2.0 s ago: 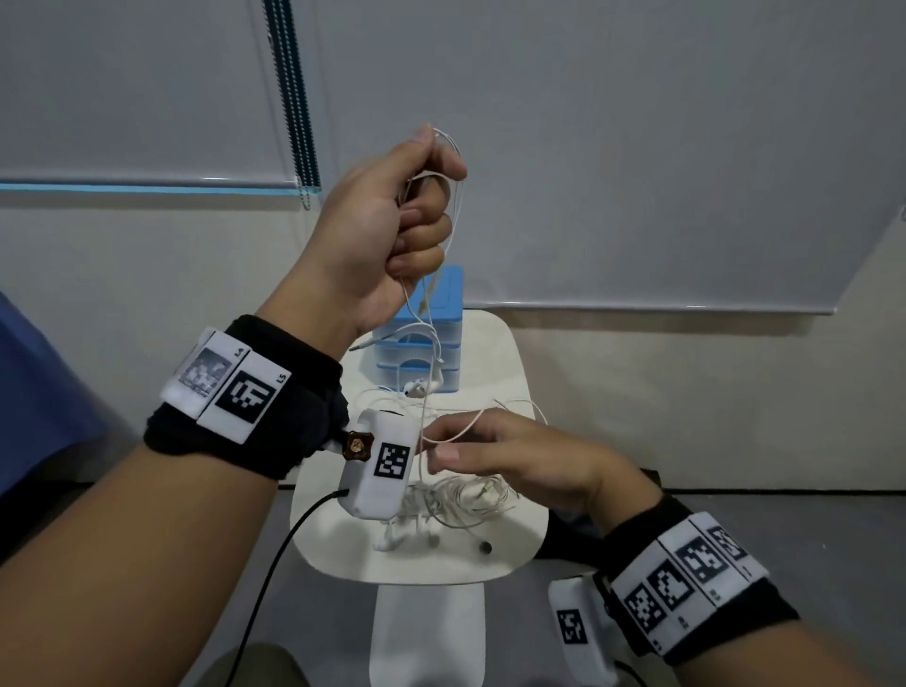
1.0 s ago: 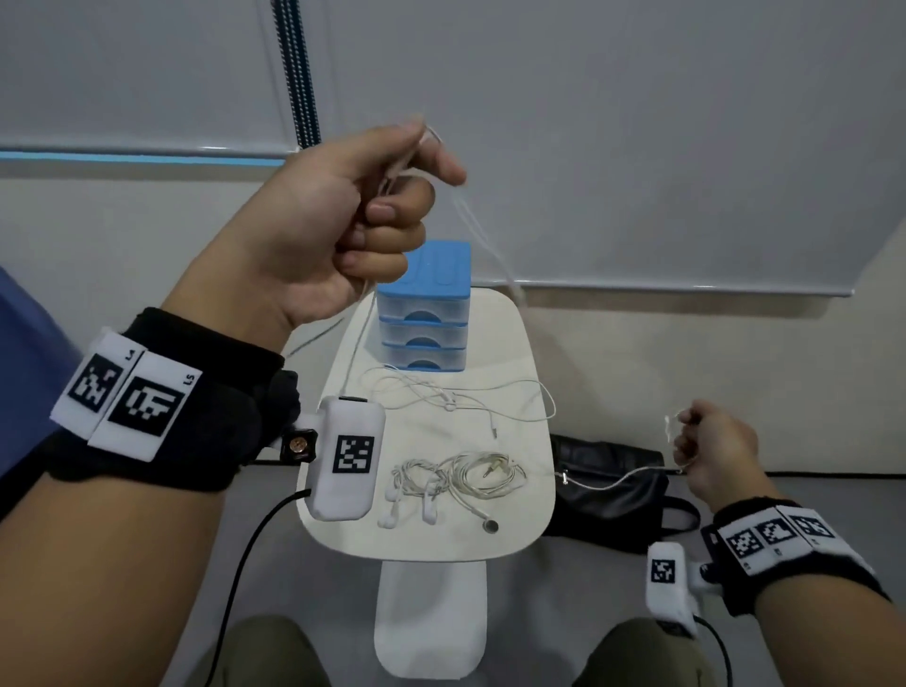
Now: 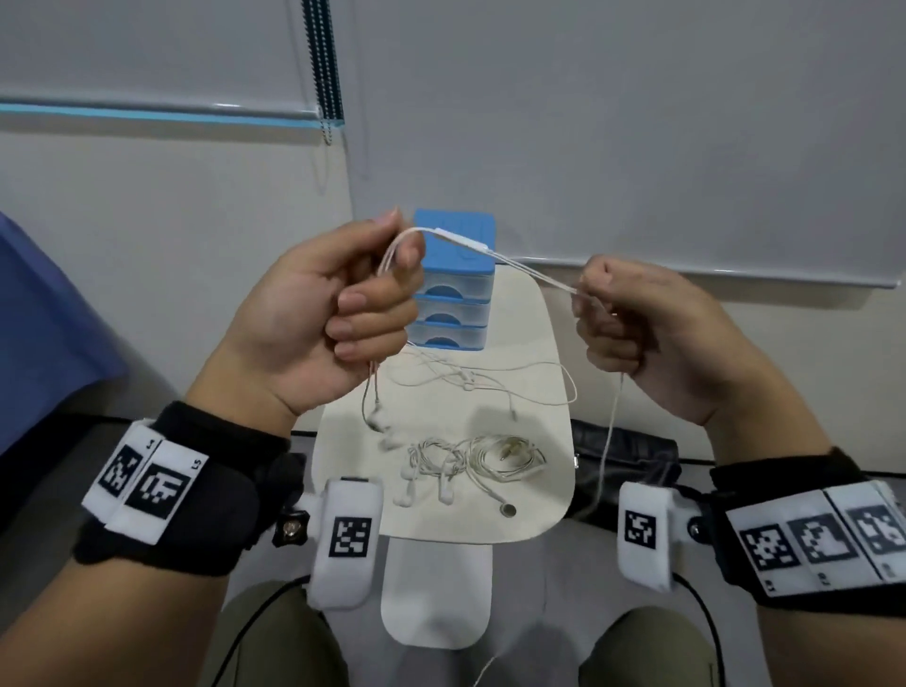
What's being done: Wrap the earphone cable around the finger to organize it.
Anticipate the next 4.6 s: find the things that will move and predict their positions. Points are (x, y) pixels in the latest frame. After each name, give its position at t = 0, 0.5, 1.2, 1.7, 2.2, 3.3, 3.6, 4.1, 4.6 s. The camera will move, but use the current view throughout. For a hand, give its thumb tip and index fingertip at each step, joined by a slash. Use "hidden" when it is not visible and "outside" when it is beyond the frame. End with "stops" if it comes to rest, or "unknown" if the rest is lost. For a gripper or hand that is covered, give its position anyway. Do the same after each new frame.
white wired earphones: (460, 241) (410, 338) (438, 300) (457, 295) (445, 286) (468, 290) (476, 291) (470, 292) (456, 296)
left hand: (403, 224)/(404, 265) (399, 250)/(441, 266) (423, 258)/(456, 244) (450, 256)/(493, 247) (438, 249)/(486, 244) (479, 249)/(517, 270) (477, 266)/(504, 251) (469, 255)/(518, 284) (450, 256)/(488, 282)
right hand: (580, 289)/(595, 314) (422, 403)/(438, 422) (453, 351)/(472, 387) (490, 323)/(494, 351) (499, 292)/(511, 328) (538, 258)/(544, 298) (476, 359)/(491, 396) (514, 243)/(486, 247) (493, 281)/(470, 230)

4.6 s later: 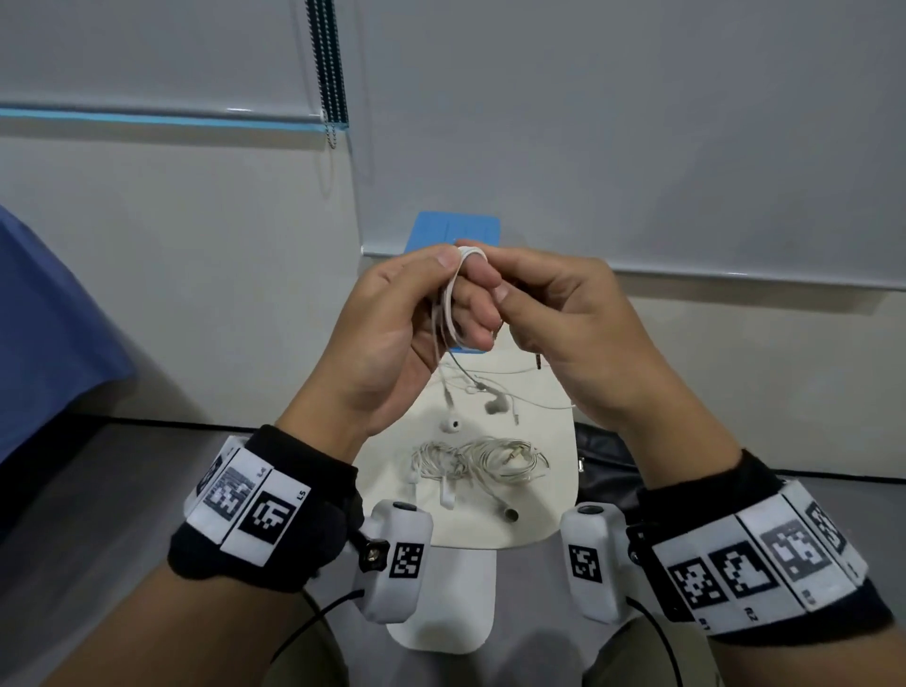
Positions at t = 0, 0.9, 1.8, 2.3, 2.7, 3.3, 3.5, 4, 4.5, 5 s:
white wired earphones: (456, 300) (473, 316) (483, 339) (461, 331) (454, 330) (447, 332) (464, 360) (468, 322) (468, 326) (467, 311)
left hand: (450, 260)/(487, 286) (467, 276)/(474, 283) (487, 299)/(488, 313) (464, 296)/(465, 307) (459, 290)/(459, 302) (448, 291)/(458, 296) (488, 327)/(479, 346) (479, 284)/(470, 298) (480, 289)/(468, 306) (469, 275)/(464, 291)
right hand: (493, 285)/(470, 233) (515, 307)/(489, 301) (495, 338)/(487, 287) (473, 340)/(472, 282) (473, 346)/(469, 313) (511, 345)/(493, 316) (544, 306)/(523, 310) (488, 288)/(492, 276) (484, 312)/(464, 287) (474, 323)/(481, 272)

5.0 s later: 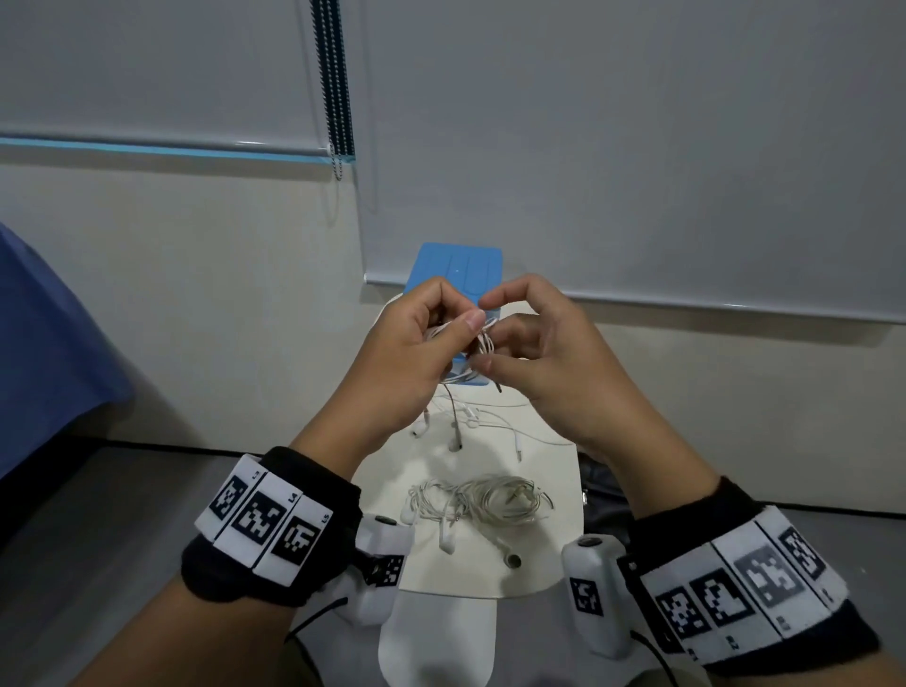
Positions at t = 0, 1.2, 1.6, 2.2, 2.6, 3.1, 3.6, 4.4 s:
white wired earphones: (471, 351) (452, 344) (464, 352) (415, 363) (388, 368) (407, 368) (424, 353) (433, 359)
left hand: (474, 314)/(469, 331) (458, 293)/(466, 316) (471, 314)/(482, 338) (431, 324)/(438, 347) (409, 328)/(414, 355) (429, 333)/(416, 346) (438, 312)/(432, 322) (448, 318)/(446, 331)
right hand: (479, 362)/(487, 311) (476, 348)/(480, 306) (458, 367)/(474, 318) (455, 378)/(446, 331) (403, 362)/(407, 321) (452, 347)/(435, 324) (445, 334)/(442, 317) (452, 342)/(447, 311)

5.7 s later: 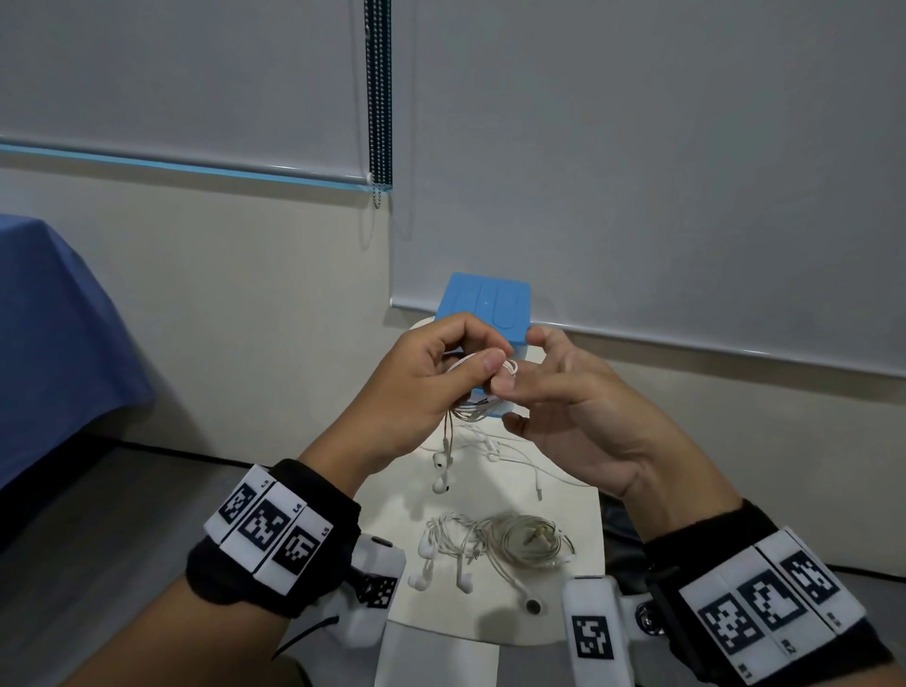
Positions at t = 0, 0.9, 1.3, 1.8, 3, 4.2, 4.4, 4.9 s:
white wired earphones: (480, 388) (499, 377) (496, 381) (488, 394) (479, 402) (492, 390) (492, 393) (485, 407)
left hand: (496, 356)/(501, 358) (507, 383)/(497, 333) (504, 402)/(503, 355) (514, 384)/(512, 361) (501, 416)/(498, 390) (515, 406)/(509, 369) (511, 405)/(506, 372) (493, 385)/(493, 384)
right hand: (492, 386)/(504, 332) (511, 369)/(535, 322) (512, 374)/(542, 335) (509, 390)/(510, 364) (513, 376)/(507, 376) (517, 371)/(517, 369) (515, 373)/(519, 364) (507, 389)/(502, 400)

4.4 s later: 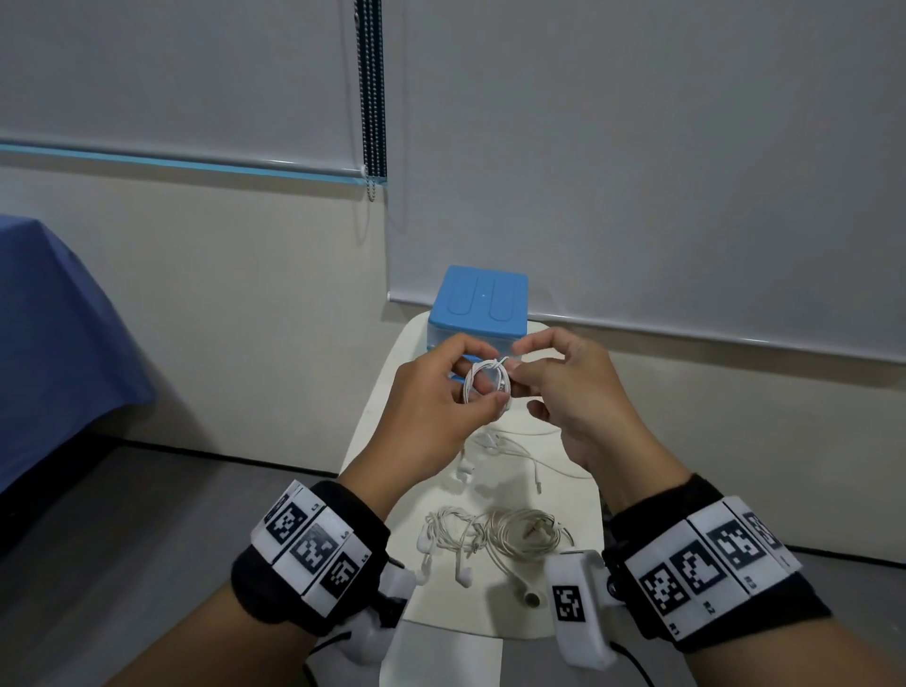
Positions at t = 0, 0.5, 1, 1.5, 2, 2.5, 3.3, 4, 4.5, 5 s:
white wired earphones: (486, 385) (478, 399) (461, 402) (434, 426) (417, 456) (404, 479) stops
white wired earphones: (504, 448) (504, 448) (504, 448) (504, 448) (504, 448) (504, 448) (514, 358) (573, 246) (564, 330) (694, 327)
left hand: (504, 397)/(498, 363) (485, 376)/(485, 375) (457, 376)/(460, 375) (443, 398)/(447, 381) (404, 446)/(409, 444) (407, 445)/(410, 438) (483, 372)/(468, 362) (452, 229)/(452, 274) (451, 197)/(437, 231) (576, 219)/(605, 266)
right hand: (508, 364)/(512, 355) (500, 380)/(495, 392) (483, 400)/(477, 391) (452, 411)/(453, 391) (447, 445)/(443, 441) (522, 415)/(522, 421) (559, 318)/(564, 329) (729, 272)/(713, 292) (740, 320)/(741, 336) (574, 313)/(558, 311)

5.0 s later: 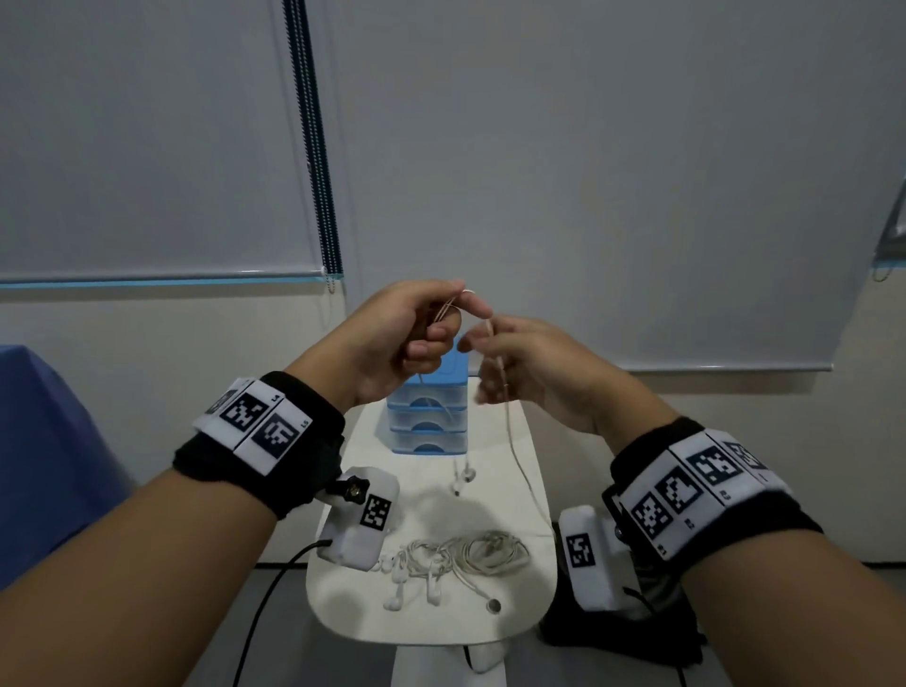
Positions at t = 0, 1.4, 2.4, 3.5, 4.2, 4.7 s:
white wired earphones: (487, 333) (429, 392) (403, 402) (415, 400) (407, 391) (433, 389)
left hand: (458, 288)/(482, 315) (419, 385)/(448, 407) (414, 363)/(444, 369) (421, 377)/(444, 397) (408, 347)/(429, 337) (433, 360)/(464, 396)
right hand: (471, 350)/(462, 350) (452, 345)/(463, 374) (436, 399)/(431, 419) (436, 414)/(441, 439) (429, 437)/(432, 469) (480, 344)/(477, 375)

